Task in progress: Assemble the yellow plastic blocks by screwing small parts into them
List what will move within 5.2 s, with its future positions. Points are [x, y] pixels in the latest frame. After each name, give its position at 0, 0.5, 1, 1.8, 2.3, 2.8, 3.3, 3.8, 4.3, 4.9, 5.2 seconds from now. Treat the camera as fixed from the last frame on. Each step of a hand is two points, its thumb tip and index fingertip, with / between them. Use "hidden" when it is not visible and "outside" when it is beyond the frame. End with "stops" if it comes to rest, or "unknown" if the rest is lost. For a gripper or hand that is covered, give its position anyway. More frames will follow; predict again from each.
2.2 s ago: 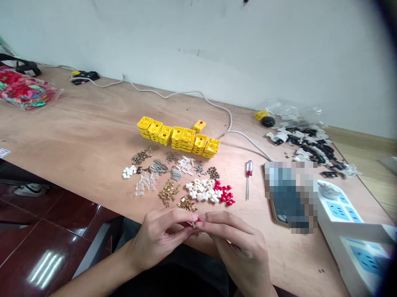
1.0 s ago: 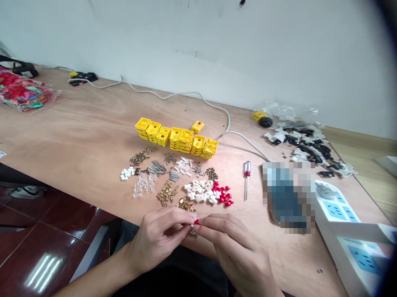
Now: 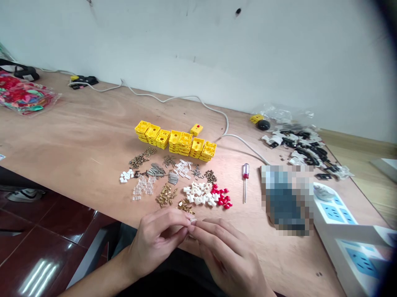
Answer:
small white and metal contact piece: hidden [212, 227] [213, 226] [195, 231] [192, 231] [190, 230] [190, 228] [191, 228] [192, 225] hidden hidden
small brass terminal piece: [194, 237] [194, 237] [194, 237] [194, 237] [194, 237] [194, 237] [194, 237] [194, 237] [194, 237] [200, 233] [201, 231]
left hand: [187, 226]/[192, 228] [188, 227]/[193, 226] [188, 227]/[195, 225] [190, 233]/[197, 224] [188, 231]/[196, 224] [187, 234]/[198, 224] [188, 233]/[197, 225] [188, 232]/[196, 223] [186, 228]/[192, 220] [190, 230]/[196, 219] [189, 232]/[195, 220]
right hand: [203, 237]/[187, 232] [226, 228]/[215, 221] [213, 229]/[209, 223] [195, 235]/[191, 227] [201, 232]/[191, 227] [204, 226]/[195, 230] [202, 226]/[194, 229] [200, 230]/[194, 227] [205, 239]/[204, 221] [204, 235]/[200, 229] [205, 235]/[198, 224]

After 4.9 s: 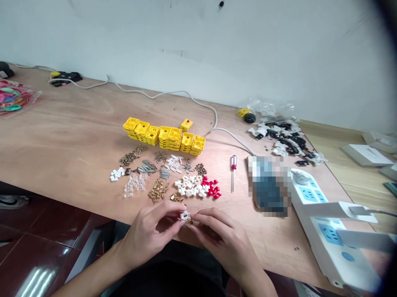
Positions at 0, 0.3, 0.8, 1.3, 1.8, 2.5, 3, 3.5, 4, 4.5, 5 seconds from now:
small brass terminal piece: [190, 221] [190, 220] [195, 214] hidden hidden hidden hidden hidden hidden [189, 219] [188, 221]
right hand: [195, 224]/[191, 219] [195, 223]/[188, 214] [200, 214]/[191, 203] [188, 219]/[180, 209] [187, 221]/[181, 212] [186, 221]/[180, 214] [194, 221]/[181, 220] [193, 220]/[182, 216] [193, 218]/[182, 218] [191, 218]/[186, 213] [192, 218]/[187, 217]

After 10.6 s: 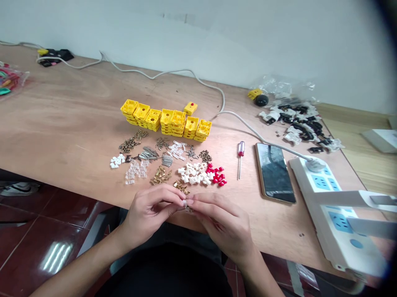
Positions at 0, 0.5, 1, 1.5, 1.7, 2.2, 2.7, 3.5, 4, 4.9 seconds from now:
red and white push-button switch: [186, 204] [186, 203] [185, 210] [182, 208] [181, 208] [181, 207] [180, 213] [184, 205] [188, 202] [188, 204]
left hand: [181, 204]/[185, 208] [180, 202]/[186, 207] [186, 211]/[187, 212] [185, 215]/[185, 201] [184, 216]/[184, 202] [184, 217]/[183, 202] [183, 224]/[184, 206] [185, 210]/[181, 209] [184, 211]/[187, 209] [185, 214]/[184, 210]
right hand: [195, 208]/[185, 204] [197, 209]/[184, 202] [196, 214]/[184, 208] [193, 214]/[184, 211] [192, 217]/[183, 211] [194, 218]/[186, 208] [194, 226]/[183, 217] [195, 215]/[185, 208] [195, 214]/[184, 209] [195, 214]/[194, 203]

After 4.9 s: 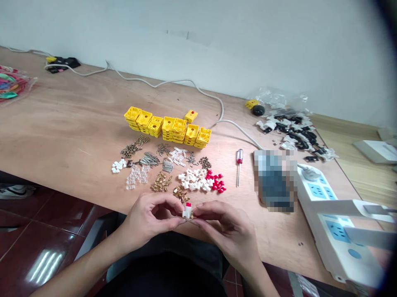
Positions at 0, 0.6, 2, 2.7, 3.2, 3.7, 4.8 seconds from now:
red and white push-button switch: [188, 210] [187, 212] [187, 216] [187, 214] [205, 214] [210, 214] [213, 214]
left hand: [185, 221]/[184, 216] [184, 221]/[184, 216] [178, 219]/[184, 217] [184, 219]/[187, 213] [186, 215]/[185, 213] [191, 175]/[193, 176] [198, 165]/[216, 143]
right hand: [195, 221]/[194, 209] [193, 221]/[191, 210] [193, 223]/[187, 213] [195, 223]/[185, 211] [212, 218]/[203, 214] [218, 218]/[210, 214] [219, 217]/[211, 216]

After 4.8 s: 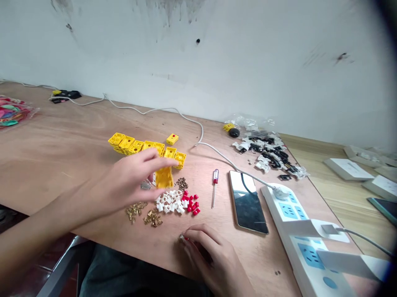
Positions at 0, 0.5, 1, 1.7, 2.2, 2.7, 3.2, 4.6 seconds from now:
red and white push-button switch: [182, 238] [184, 239] [181, 233] [163, 256] [163, 257] [164, 255] hidden [164, 256]
yellow plastic block shell: [164, 177] [163, 255] [162, 255] stops
left hand: [163, 188]/[177, 168] [175, 281]/[162, 239] [160, 265]/[160, 259] [158, 265]/[157, 262] [157, 261]/[161, 263] [156, 261]/[162, 262] [156, 258]/[170, 256] [158, 267]/[161, 256]
right hand: [188, 242]/[180, 241] [191, 241]/[184, 237] [188, 237]/[181, 231] [177, 259]/[163, 259] [175, 263]/[161, 262] [169, 252]/[162, 249] [144, 189]/[147, 187] [193, 266]/[187, 272]

